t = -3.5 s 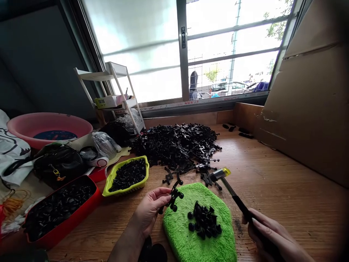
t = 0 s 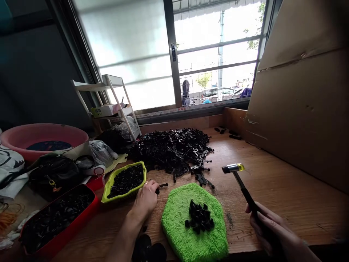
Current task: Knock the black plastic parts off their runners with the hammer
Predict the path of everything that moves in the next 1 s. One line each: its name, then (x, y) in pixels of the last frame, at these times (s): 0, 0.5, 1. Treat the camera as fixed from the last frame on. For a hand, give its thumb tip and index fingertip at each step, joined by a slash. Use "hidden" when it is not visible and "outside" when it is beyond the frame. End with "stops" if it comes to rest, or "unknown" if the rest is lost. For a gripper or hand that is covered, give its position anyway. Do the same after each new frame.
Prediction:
left hand: (156, 191)/(163, 188) (180, 207)/(189, 205) (177, 212)/(187, 211)

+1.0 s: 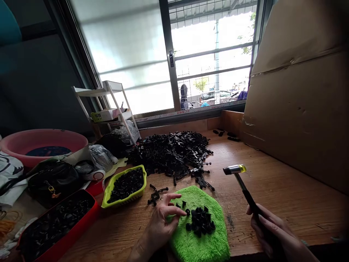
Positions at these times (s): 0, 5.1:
hammer with yellow tip and black handle: (246, 193) (195, 196)
black plastic runner: (156, 194) (166, 201)
left hand: (178, 215)/(187, 213) (169, 197)/(164, 194)
right hand: (259, 212)/(250, 211) (211, 203)/(202, 203)

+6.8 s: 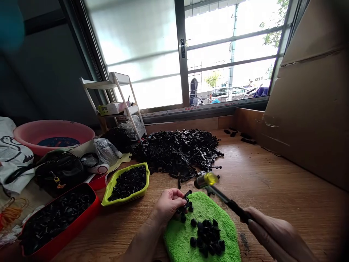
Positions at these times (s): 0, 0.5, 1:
hammer with yellow tip and black handle: (221, 207) (220, 208) (229, 210)

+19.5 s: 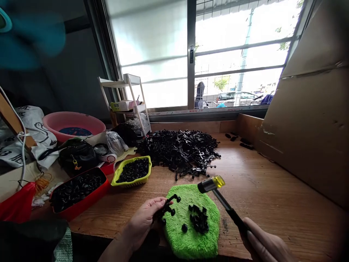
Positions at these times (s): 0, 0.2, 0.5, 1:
black plastic runner: (168, 207) (164, 205) (164, 204) (175, 211)
left hand: (168, 200)/(173, 203) (163, 198)/(168, 204) (163, 204)/(165, 201) (178, 207)/(175, 208)

